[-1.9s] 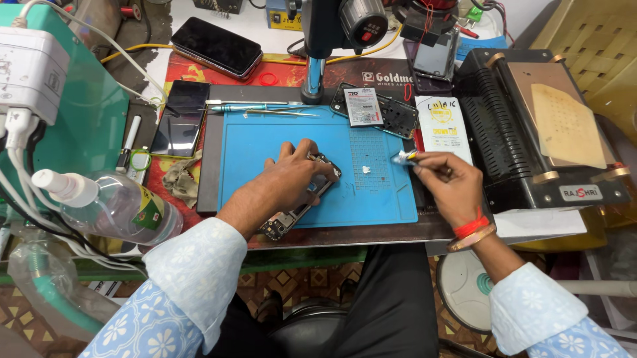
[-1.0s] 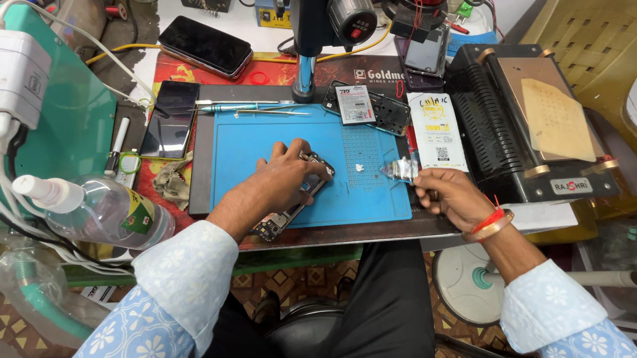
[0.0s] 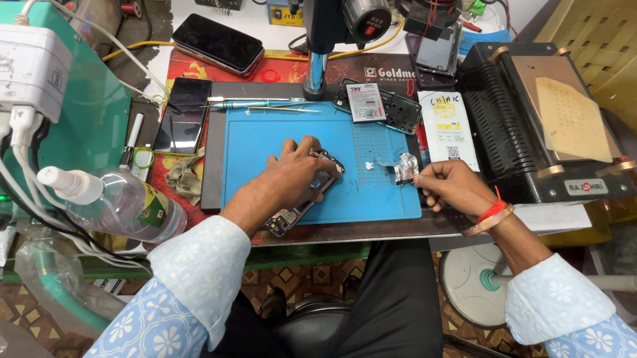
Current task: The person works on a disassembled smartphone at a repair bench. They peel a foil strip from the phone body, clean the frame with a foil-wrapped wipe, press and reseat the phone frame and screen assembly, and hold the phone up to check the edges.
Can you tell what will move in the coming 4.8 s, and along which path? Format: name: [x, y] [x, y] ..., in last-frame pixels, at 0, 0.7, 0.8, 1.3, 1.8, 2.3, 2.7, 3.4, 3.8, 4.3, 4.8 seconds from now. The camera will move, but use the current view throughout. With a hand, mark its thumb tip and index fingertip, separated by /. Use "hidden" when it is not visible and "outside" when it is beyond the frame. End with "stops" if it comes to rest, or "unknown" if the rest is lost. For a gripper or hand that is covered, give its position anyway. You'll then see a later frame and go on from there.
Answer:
disassembled smartphone frame: [304, 194] [305, 192] [307, 191] [311, 190] [300, 174] [301, 176] [299, 177] [299, 177] [306, 179] [312, 168] [316, 171]
left hand: [317, 204]/[338, 177] [316, 202]/[338, 177] [317, 202]/[339, 176] [322, 198]/[338, 159] [317, 199]/[322, 137] [311, 196]/[316, 121] [311, 198]/[318, 125] [311, 202]/[318, 133] [317, 203]/[324, 131] [321, 193]/[339, 109] [325, 195]/[338, 112]
right hand: [416, 179]/[421, 191] [355, 183]/[352, 163] [346, 177]/[342, 164] [351, 169]/[347, 163] [340, 165]/[340, 166] [334, 177]/[335, 165] [332, 179]/[338, 164] [331, 180]/[339, 163] [337, 179]/[342, 160] [357, 170]/[360, 148] [363, 166]/[364, 146]

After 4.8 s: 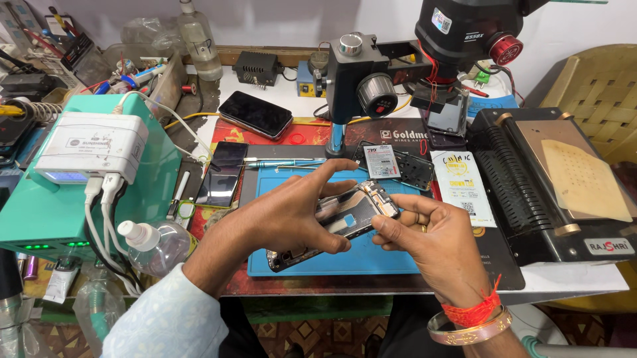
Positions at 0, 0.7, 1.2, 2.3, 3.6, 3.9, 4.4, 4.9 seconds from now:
left hand: [339, 252]/[354, 165] [337, 251]/[348, 169] [337, 254]/[351, 170] [333, 260]/[350, 178] [323, 260]/[346, 182] [323, 259]/[344, 185] stops
right hand: [381, 221]/[382, 199] [374, 219]/[378, 200] [375, 223]/[377, 205] [369, 230]/[372, 210] [365, 231]/[368, 207] stops

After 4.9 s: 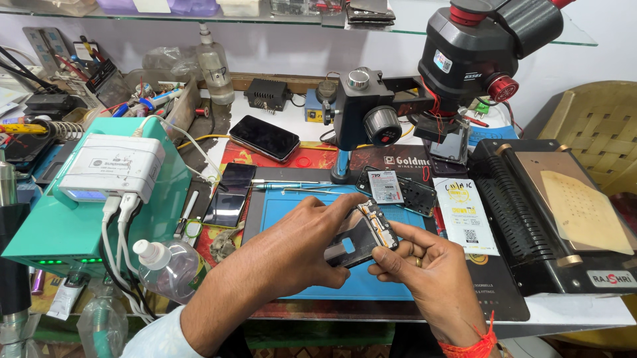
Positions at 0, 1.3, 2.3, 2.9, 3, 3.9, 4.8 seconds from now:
disassembled smartphone frame: [333, 244] [324, 250] [329, 262] [327, 262] [324, 260] [330, 257] [327, 249]
left hand: [337, 281]/[360, 202] [328, 292]/[358, 205] [329, 306]/[357, 210] [325, 304]/[352, 216] [326, 300]/[354, 219] [328, 291]/[361, 231] [325, 287]/[360, 219]
right hand: [380, 252]/[382, 225] [377, 265]/[385, 231] [387, 277]/[403, 241] [378, 276]/[389, 238] [376, 277]/[386, 242] [375, 274]/[387, 249] [371, 267]/[382, 239]

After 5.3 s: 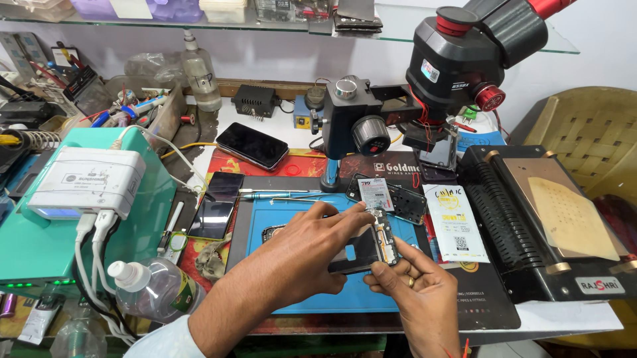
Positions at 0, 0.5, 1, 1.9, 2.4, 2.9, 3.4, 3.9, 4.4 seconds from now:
disassembled smartphone frame: [331, 248] [328, 249] [328, 250] [330, 269] [328, 267] [321, 265] [320, 264] stops
left hand: [330, 288]/[368, 218] [324, 292]/[364, 217] [327, 291]/[364, 215] [336, 299]/[359, 224] [331, 295]/[354, 224] [325, 293]/[346, 234] [322, 295]/[346, 229] [324, 296]/[344, 227] [329, 284]/[340, 223]
right hand: [376, 266]/[385, 239] [371, 267]/[381, 238] [373, 269]/[382, 239] [377, 276]/[387, 246] [377, 275]/[384, 246] [354, 275]/[366, 254] [361, 274]/[365, 258] [371, 277]/[370, 262] [374, 276]/[371, 261]

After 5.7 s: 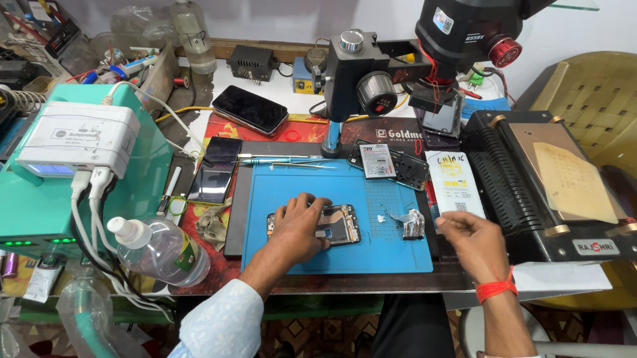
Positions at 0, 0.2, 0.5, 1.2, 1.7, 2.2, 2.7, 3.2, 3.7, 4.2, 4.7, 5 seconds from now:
disassembled smartphone frame: [314, 228] [315, 227] [317, 228] [326, 224] [333, 223] [333, 225] [333, 225] [333, 226] [331, 228] [328, 231] stops
small phone part with crumpled foil strip: [411, 225] [414, 224] [415, 223] [365, 227] [355, 235] [353, 238] [353, 238] [370, 228] [433, 205] [421, 221] [423, 225] [423, 233]
left hand: [325, 248]/[329, 203] [327, 248]/[331, 203] [331, 249]/[341, 209] [341, 247]/[340, 195] [351, 245]/[348, 194] [350, 245]/[346, 197] [352, 245]/[346, 199] [348, 248]/[346, 200] [345, 248]/[345, 204] [341, 251]/[337, 206] [339, 254]/[337, 209] [338, 255]/[335, 211]
right hand: [437, 224]/[441, 217] [420, 234]/[432, 224] [414, 235]/[427, 230] [380, 239]/[377, 226] [375, 245]/[371, 234] [372, 247]/[369, 236] [371, 246]/[367, 233] [385, 229]/[383, 220] [436, 215]/[438, 209] [430, 231]/[432, 225] [431, 234]/[432, 233] [431, 240]/[434, 247]

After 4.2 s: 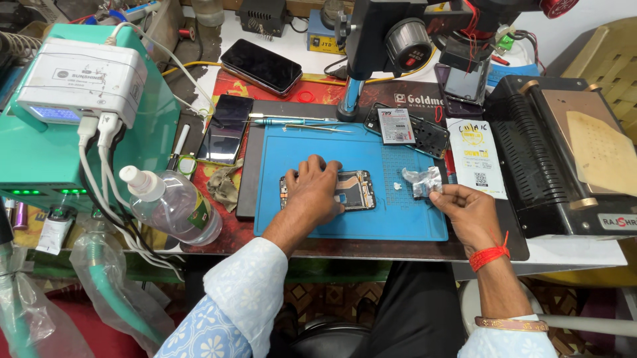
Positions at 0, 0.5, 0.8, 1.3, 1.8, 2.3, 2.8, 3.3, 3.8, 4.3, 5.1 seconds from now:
disassembled smartphone frame: [327, 192] [325, 193] [325, 193] [325, 194] [328, 197] [327, 196] [327, 195] [323, 195] [322, 195] [321, 198] [321, 206]
small phone part with crumpled foil strip: [424, 182] [426, 187] [426, 195] stops
left hand: [340, 213]/[338, 167] [338, 215]/[338, 171] [337, 216]/[336, 172] [338, 218]/[338, 174] [341, 217]/[335, 176] [341, 218]/[337, 173] [338, 220]/[342, 169] [337, 219]/[340, 167] [335, 219]/[338, 167] [333, 220]/[341, 170] [322, 217]/[343, 178]
right hand: [432, 196]/[434, 191] [433, 200]/[434, 199] [433, 206]/[435, 213] [449, 205]/[451, 208] [369, 211]/[383, 201] [371, 211]/[373, 205] [367, 217]/[374, 204] [355, 215]/[373, 191] [353, 215]/[371, 194] [353, 216]/[370, 197] [352, 220]/[370, 199]

